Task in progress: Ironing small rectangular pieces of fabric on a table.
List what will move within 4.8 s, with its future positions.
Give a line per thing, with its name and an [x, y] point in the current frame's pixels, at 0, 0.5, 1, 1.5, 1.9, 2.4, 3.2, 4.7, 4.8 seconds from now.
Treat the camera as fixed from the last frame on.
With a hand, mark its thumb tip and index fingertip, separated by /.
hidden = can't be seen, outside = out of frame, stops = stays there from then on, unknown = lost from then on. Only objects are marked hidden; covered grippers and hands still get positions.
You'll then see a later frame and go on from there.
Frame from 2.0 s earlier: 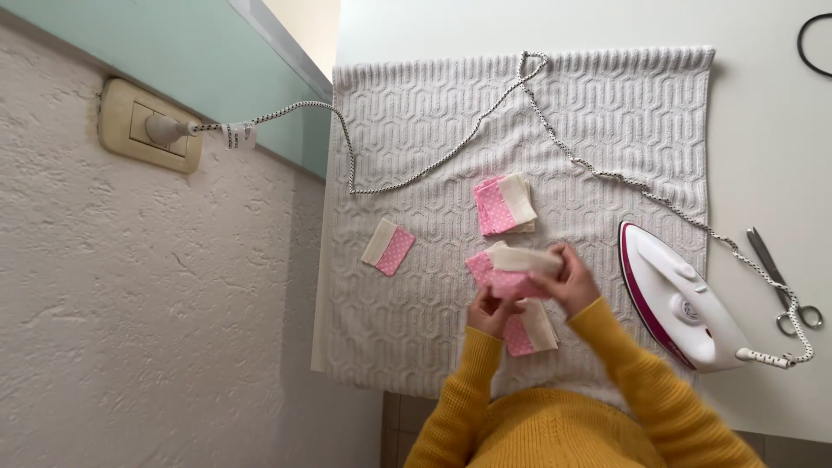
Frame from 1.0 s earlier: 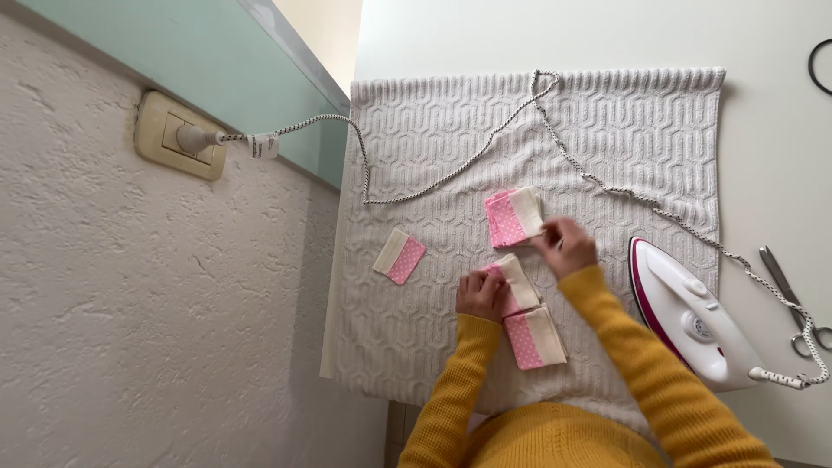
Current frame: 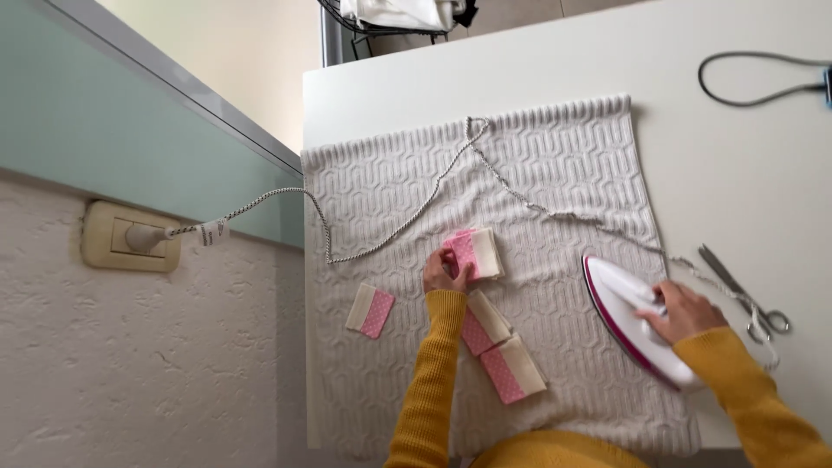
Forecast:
white and magenta iron: [637, 319] [615, 238] [636, 252] stops
pink and cream fabric piece: [473, 254] [478, 257] [479, 253] [504, 301] [505, 353] [488, 372] [474, 335] [472, 318] [474, 318]
left hand: [468, 265]/[449, 252] [466, 248]/[455, 228] [465, 235]/[461, 234] [478, 292]/[480, 285] [468, 344]/[480, 328] [452, 369]/[468, 334] [463, 338]/[455, 311] [461, 331]/[451, 321] [462, 330]/[451, 321]
right hand: [637, 317]/[656, 293] [631, 271]/[649, 240] [649, 295]/[677, 270] [557, 332]/[569, 316] [501, 340]/[506, 323] [492, 355]/[500, 347] [494, 333]/[498, 324] [497, 314]/[503, 300] [493, 292]/[499, 280]

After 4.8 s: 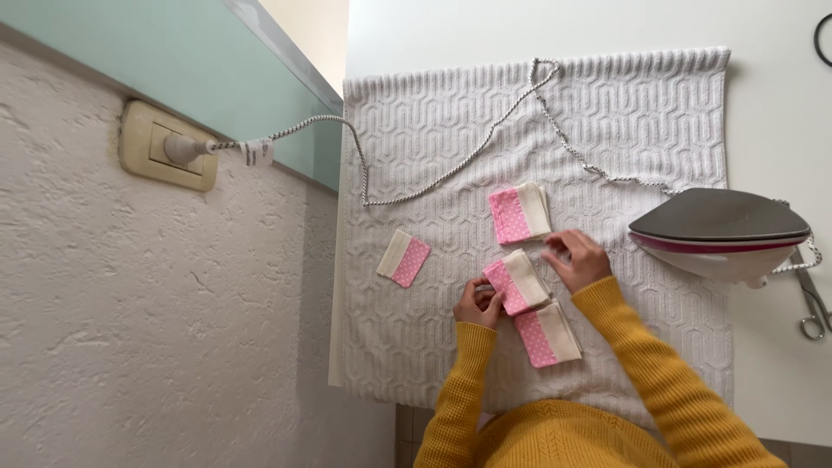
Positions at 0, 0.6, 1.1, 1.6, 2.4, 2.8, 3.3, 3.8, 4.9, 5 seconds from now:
pink and cream fabric piece: [519, 213] [516, 211] [519, 207] [517, 206] [527, 206] [529, 252] [545, 341] [552, 344] [542, 371] [542, 371]
pink and cream fabric piece: hidden hidden hidden hidden hidden hidden [522, 216] [522, 216] [518, 326] [525, 357]
pink and cream fabric piece: hidden hidden hidden hidden hidden hidden hidden hidden [537, 326] [544, 357]
left hand: [500, 291]/[489, 281] [490, 236]/[488, 226] [494, 227]/[489, 218] [504, 206]/[487, 209] [511, 204]/[515, 201] [506, 243]/[520, 240] [527, 337]/[524, 334] [509, 243]/[492, 232] [490, 318]/[491, 315] [491, 341]/[493, 341]
right hand: [540, 257]/[548, 246] [528, 227]/[528, 217] [514, 240]/[516, 217] [522, 233]/[524, 222] [544, 221]/[550, 192] [554, 253]/[561, 223] [562, 338]/[566, 328] [561, 331]/[569, 322] [554, 329]/[551, 312] [562, 358]/[557, 346]

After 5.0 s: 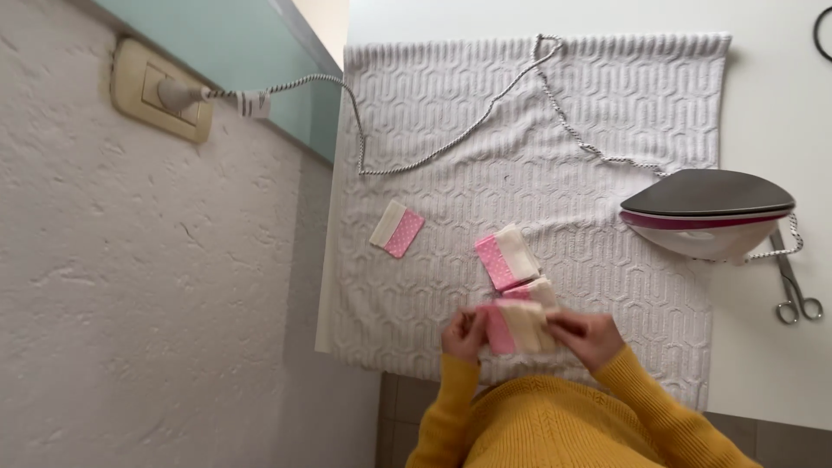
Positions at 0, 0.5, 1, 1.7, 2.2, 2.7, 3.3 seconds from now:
pink and cream fabric piece: [512, 326] [470, 357] [474, 341] [504, 258] stops
pink and cream fabric piece: [530, 326] [533, 326] [572, 313] [587, 309] [533, 307] [597, 313] [604, 297]
stack of pink and cream fabric pieces: [530, 294] [530, 294] [530, 294] [530, 294] [532, 304] [534, 313] [573, 328]
left hand: [479, 311]/[481, 311] [461, 321]/[477, 316] [450, 315]/[447, 306] [488, 247]/[488, 242] [501, 313]/[490, 296] [527, 324]/[506, 312] [562, 339]/[545, 309]
right hand: [548, 327]/[544, 317] [549, 341]/[554, 333] [588, 323]/[587, 303] [604, 316]/[603, 297] [554, 313]/[553, 292] [594, 310]/[610, 290] [582, 337]/[590, 302]

